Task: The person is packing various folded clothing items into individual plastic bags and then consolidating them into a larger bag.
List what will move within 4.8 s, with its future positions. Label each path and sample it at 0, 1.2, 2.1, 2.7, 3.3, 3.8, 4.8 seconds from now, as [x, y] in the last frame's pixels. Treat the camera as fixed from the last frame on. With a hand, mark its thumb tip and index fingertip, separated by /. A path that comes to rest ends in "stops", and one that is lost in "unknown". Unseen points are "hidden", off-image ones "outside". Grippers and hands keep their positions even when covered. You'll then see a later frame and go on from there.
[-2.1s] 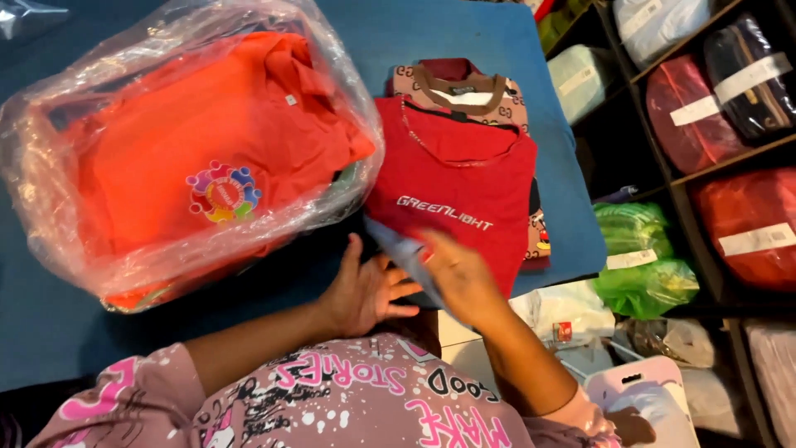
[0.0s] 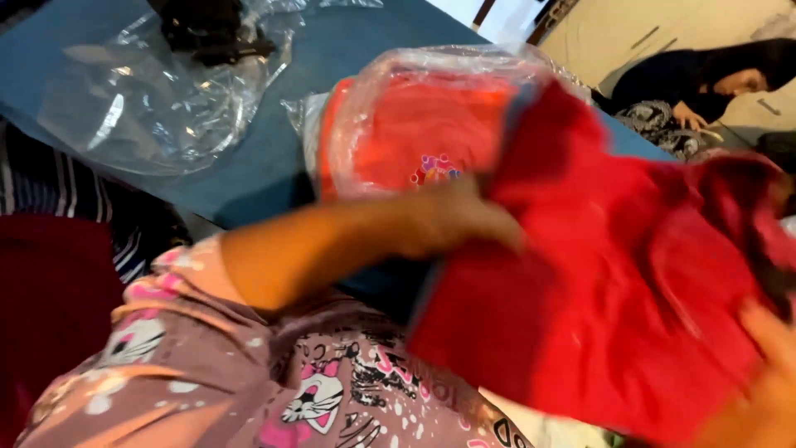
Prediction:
folded red Greenlight shirt stack: [609, 280] [457, 126] [458, 135] [463, 146] [460, 138] [459, 147] [452, 126]
clear plastic bag of folded clothes: [417, 131] [417, 131] [361, 92] [362, 106] [364, 145] [371, 150] [413, 166]
left hand: [515, 247]/[533, 231] [357, 79]/[350, 53] [348, 39]/[354, 28] [356, 67]/[356, 21] [291, 131]/[303, 117] [307, 161]/[331, 104] [507, 153]/[512, 145]
right hand: [751, 326]/[752, 301] [375, 106]/[393, 49] [355, 76]/[357, 48] [358, 87]/[357, 94] [360, 167]/[351, 112] [346, 191]/[336, 142] [575, 205]/[556, 196]

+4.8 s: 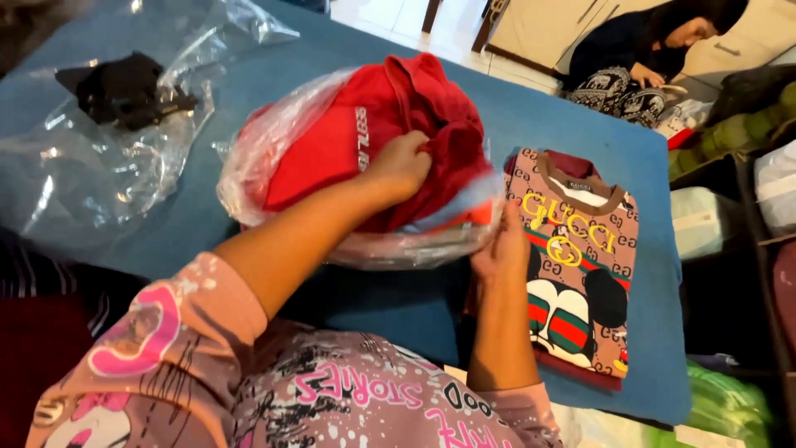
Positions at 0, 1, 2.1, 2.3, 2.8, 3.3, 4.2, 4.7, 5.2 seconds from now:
folded red Greenlight shirt stack: [373, 143] [383, 141] [374, 144] [372, 146] [367, 149] [363, 146] [348, 151] [335, 149] [313, 142]
clear plastic bag of folded clothes: [354, 187] [377, 180] [374, 175] [385, 166] [391, 161] [388, 157] [400, 156] [376, 142] [385, 137]
left hand: [431, 159]/[438, 150] [417, 123]/[404, 106] [446, 159]/[462, 121] [451, 154]/[459, 126] [476, 177]/[471, 144] [469, 213]/[480, 201] [321, 68]/[309, 74] [316, 28]/[280, 46] [313, 28]/[298, 61]
right hand: [512, 196]/[493, 190] [482, 119]/[478, 124] [485, 78]/[486, 75] [509, 36]/[509, 38] [524, 150]/[560, 122] [533, 204]/[553, 172] [368, 186]/[379, 131] [305, 179]/[307, 126] [322, 242]/[314, 196]

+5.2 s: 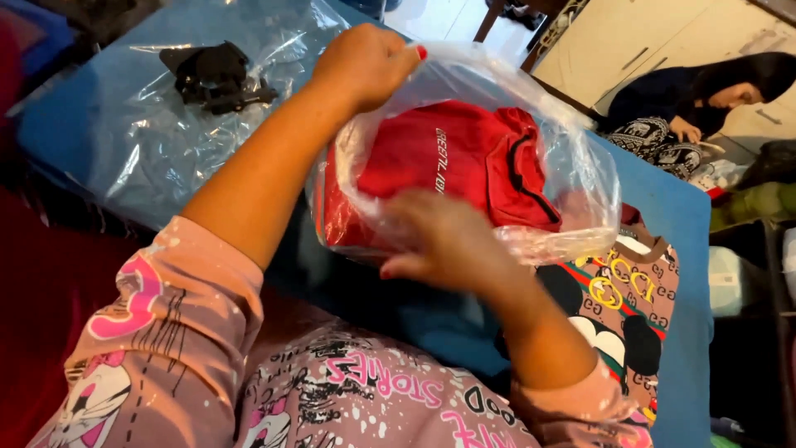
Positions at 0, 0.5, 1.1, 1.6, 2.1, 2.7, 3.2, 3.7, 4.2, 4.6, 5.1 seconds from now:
folded red Greenlight shirt stack: [445, 168] [445, 168] [445, 168] [430, 138] [442, 156] [429, 156] stops
clear plastic bag of folded clothes: [463, 159] [476, 172] [437, 154] [456, 146] [465, 156] [442, 154] [436, 157] [430, 163] stops
left hand: [421, 53]/[397, 79] [423, 181]/[412, 113] [275, 100]/[289, 91] [529, 158]/[522, 159] [486, 170]/[492, 142] [407, 83]/[386, 10] [405, 194]/[413, 165] [435, 359]/[470, 342] [513, 316]/[505, 316] [515, 303]/[510, 302] [549, 276]/[544, 296]
right hand: [393, 250]/[392, 205] [582, 152]/[611, 129] [542, 158]/[546, 158] [574, 144]/[578, 138] [571, 159]/[593, 139] [439, 287]/[424, 241] [421, 99]/[407, 64] [588, 272]/[589, 237] [553, 336]/[550, 329] [591, 323]/[586, 318] [539, 363]/[569, 319]

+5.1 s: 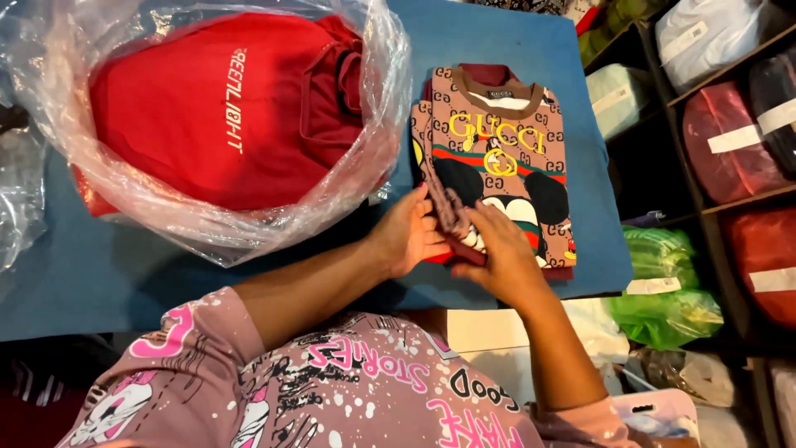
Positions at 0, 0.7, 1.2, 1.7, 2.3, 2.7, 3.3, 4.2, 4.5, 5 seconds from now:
folded brown Gucci Mickey shirt stack: [498, 168] [495, 166] [443, 196] [464, 216] [557, 175] [238, 83] [204, 84] [263, 96] [250, 91] [252, 96]
clear plastic bag of folded clothes: [218, 124] [218, 124] [218, 124] [218, 124] [218, 124] [218, 124] [218, 124] [218, 124] [218, 124] outside
left hand: [430, 177]/[445, 195] [415, 213]/[419, 217] [407, 264]/[399, 262] [426, 268]/[425, 258] [365, 220]/[392, 202] [57, 108]/[104, 75] [34, 78]/[52, 37] [87, 24]/[87, 26] [66, 6]/[88, 44] outside
right hand: [461, 263]/[470, 208] [477, 218]/[489, 194] [490, 125]/[515, 115] [532, 175]/[523, 186] [497, 89]/[480, 87] [367, 55]/[373, 35] [231, 59]/outside [137, 40]/outside [73, 54]/outside [86, 104]/[77, 33]

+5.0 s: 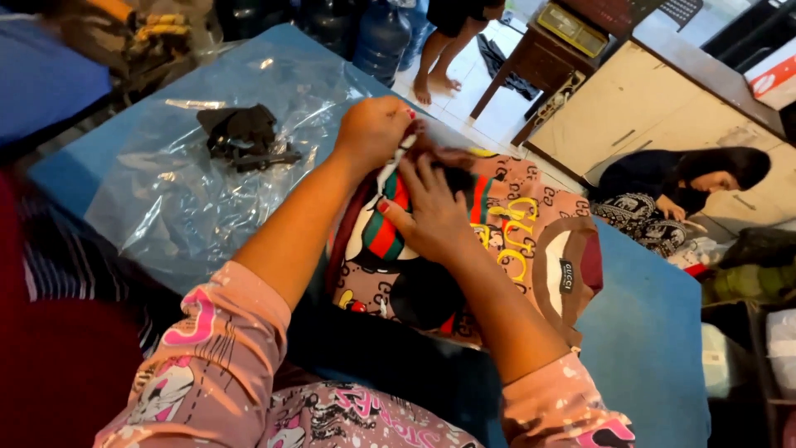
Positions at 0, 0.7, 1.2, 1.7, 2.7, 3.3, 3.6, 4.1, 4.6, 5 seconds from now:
folded brown Gucci Mickey shirt stack: [470, 243] [468, 241] [487, 247] [486, 245] [472, 243] [471, 241] [473, 242] [465, 240] [456, 242] [473, 240]
clear plastic bag of folded clothes: [404, 137] [375, 171] [387, 258] [386, 255] [442, 267] [467, 273] [456, 262] [479, 274] [501, 281] [484, 263]
left hand: [408, 113]/[410, 116] [366, 172]/[354, 159] [329, 173]/[333, 179] [350, 192]/[362, 191] [545, 309]/[572, 269] [525, 298]/[555, 242] [532, 306]/[560, 252] [524, 319]/[556, 303] [507, 319]/[535, 305] [559, 240]/[561, 218]
right hand: [381, 204]/[397, 161] [386, 191]/[401, 172] [434, 227]/[433, 184] [376, 246]/[366, 218] [622, 323]/[590, 292] [579, 321]/[591, 313] [542, 321]/[547, 306] [596, 321]/[595, 308] [610, 327]/[611, 300] [625, 254]/[587, 252]

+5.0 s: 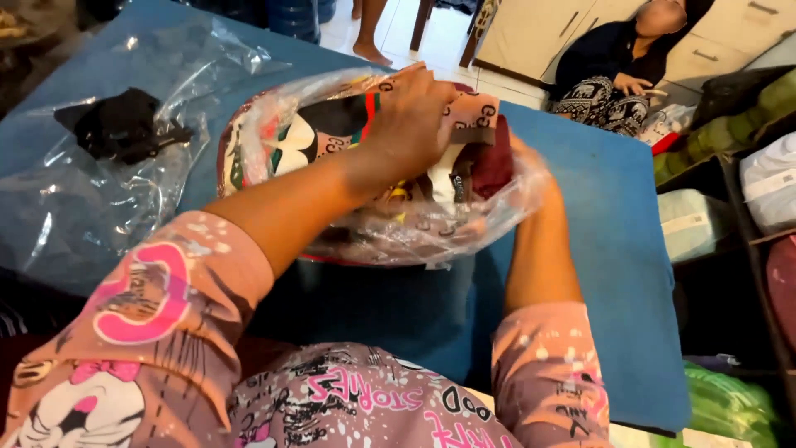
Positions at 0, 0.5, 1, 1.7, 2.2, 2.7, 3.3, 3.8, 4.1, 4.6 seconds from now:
folded brown Gucci Mickey shirt stack: [373, 156] [362, 155] [360, 166] [320, 160] [320, 160] [320, 160] [320, 160] [320, 160] [320, 160] [326, 157]
clear plastic bag of folded clothes: [379, 174] [378, 166] [379, 171] [374, 167] [337, 161] [360, 167] [335, 164] [286, 180] [294, 174] [289, 179]
left hand: [451, 127]/[446, 103] [451, 190]/[450, 155] [460, 228]/[457, 193] [473, 160]/[460, 165] [417, 94]/[404, 110] [455, 147]/[435, 155] [203, 132]/[216, 114] [317, 64]/[316, 101] [425, 250]/[421, 241] [434, 244]/[431, 248]
right hand: [528, 123]/[503, 136] [535, 80]/[547, 72] [551, 77]/[564, 65] [532, 196]/[510, 164] [484, 185]/[476, 167] [495, 199]/[508, 128] [348, 126]/[334, 116] [525, 105]/[513, 105] [534, 167]/[537, 173] [542, 171]/[552, 190]

